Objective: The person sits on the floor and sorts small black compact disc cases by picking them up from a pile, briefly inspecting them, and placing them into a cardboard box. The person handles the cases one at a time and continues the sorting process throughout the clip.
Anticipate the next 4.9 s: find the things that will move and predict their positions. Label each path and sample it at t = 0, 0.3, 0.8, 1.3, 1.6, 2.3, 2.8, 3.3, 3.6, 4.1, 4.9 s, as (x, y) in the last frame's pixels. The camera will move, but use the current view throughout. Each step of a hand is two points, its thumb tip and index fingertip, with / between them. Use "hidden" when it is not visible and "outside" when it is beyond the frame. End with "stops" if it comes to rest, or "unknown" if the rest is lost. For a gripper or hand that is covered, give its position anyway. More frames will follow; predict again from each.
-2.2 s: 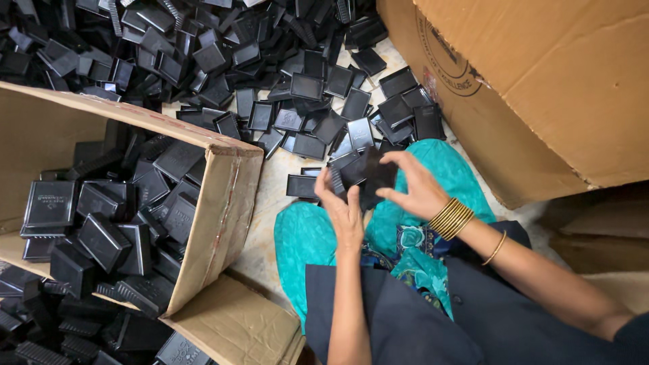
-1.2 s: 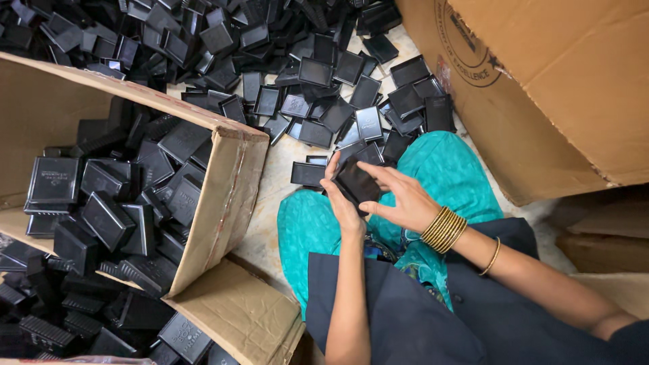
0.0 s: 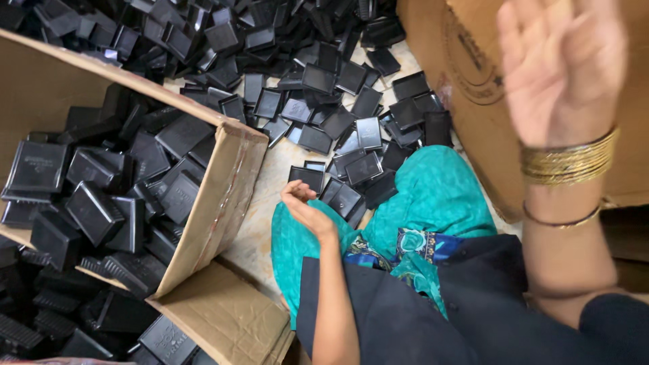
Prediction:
black plastic case half: (314, 140) (314, 140) (292, 168) (258, 216) (261, 206) (274, 243) (288, 236) (298, 214) (319, 201) (338, 199) (356, 208)
black plastic case half: hidden hidden hidden (315, 152) (365, 137) (348, 164) stops
black plastic case half: hidden hidden hidden hidden hidden hidden hidden (426, 151) (359, 164) (343, 195) (359, 204)
left hand: (286, 196)/(302, 182) (291, 185)/(307, 179) (289, 180)/(288, 174) (305, 176)/(302, 170) (272, 197)/(259, 199) (260, 236)/(265, 230) (297, 231)/(270, 225) (305, 214)/(287, 197) (293, 202)/(303, 177) (318, 200)/(321, 176) (309, 197)/(330, 194)
right hand: (524, 45)/(526, 12) (320, 135)/(315, 116) (298, 151)/(294, 153) (331, 162)/(323, 145) (385, 141)/(382, 136) (410, 179)/(413, 151) (391, 173)/(403, 144) (427, 169)/(435, 144) (378, 190)/(379, 154) (349, 222)/(345, 178) (376, 213)/(372, 193)

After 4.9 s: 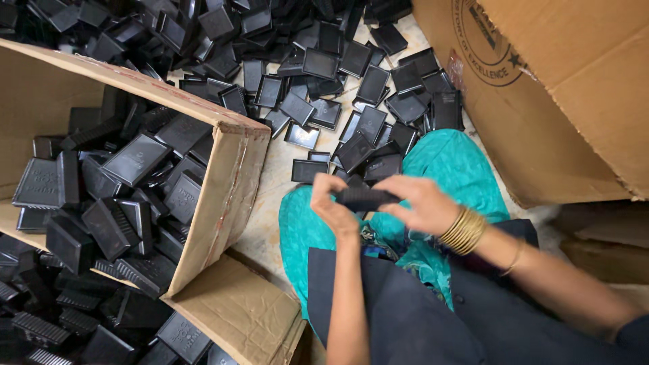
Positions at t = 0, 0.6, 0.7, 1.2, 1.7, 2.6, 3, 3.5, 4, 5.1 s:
black plastic case half: (324, 113) (324, 113) (320, 114) (323, 158) (295, 181) (334, 198) (351, 196) (352, 196) (357, 215) hidden
black plastic case half: hidden hidden hidden hidden (406, 149) (401, 147) (358, 190) (357, 190) (360, 210) hidden
left hand: (314, 193)/(336, 186) (293, 183)/(306, 173) (294, 180)/(308, 172) (305, 168)/(305, 155) (305, 179)/(282, 166) (305, 197)/(316, 170) (329, 194)/(333, 168) (332, 195)/(336, 169) (318, 194)/(336, 206) (295, 191)/(313, 178)
right hand: (383, 207)/(379, 185) (328, 124)/(321, 109) (320, 129)/(314, 108) (330, 175)/(335, 157) (423, 155)/(423, 139) (411, 176)/(413, 136) (363, 214)/(358, 167) (362, 220)/(356, 172) (373, 228)/(366, 203) (304, 140)/(291, 116)

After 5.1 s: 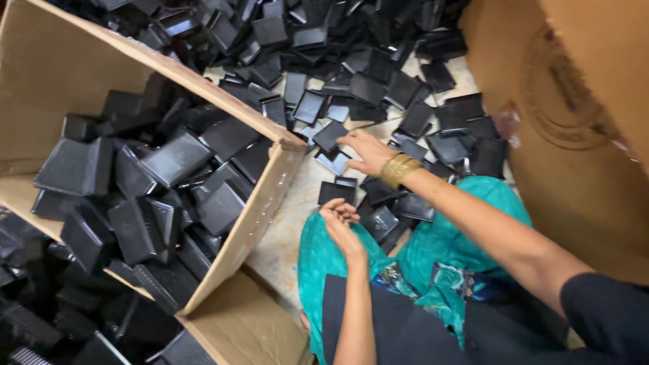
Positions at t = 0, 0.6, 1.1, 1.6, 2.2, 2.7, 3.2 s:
black plastic case half: (382, 190) (382, 190) (379, 191) (375, 193) (366, 207) (367, 233) hidden
black plastic case half: (331, 136) (362, 141) (353, 206) (358, 207) (360, 211) (363, 237) hidden
left hand: (322, 213)/(341, 202) (320, 209)/(324, 200) (330, 201)/(345, 180) (338, 198)/(348, 178) (331, 203)/(346, 184) (332, 209)/(345, 221) (300, 220)/(316, 204)
right hand: (342, 164)/(333, 137) (372, 154)/(363, 135) (377, 189)/(372, 175) (380, 214)/(384, 176) (371, 227)/(374, 186) (380, 253)/(380, 236) (643, 40)/(580, 18)

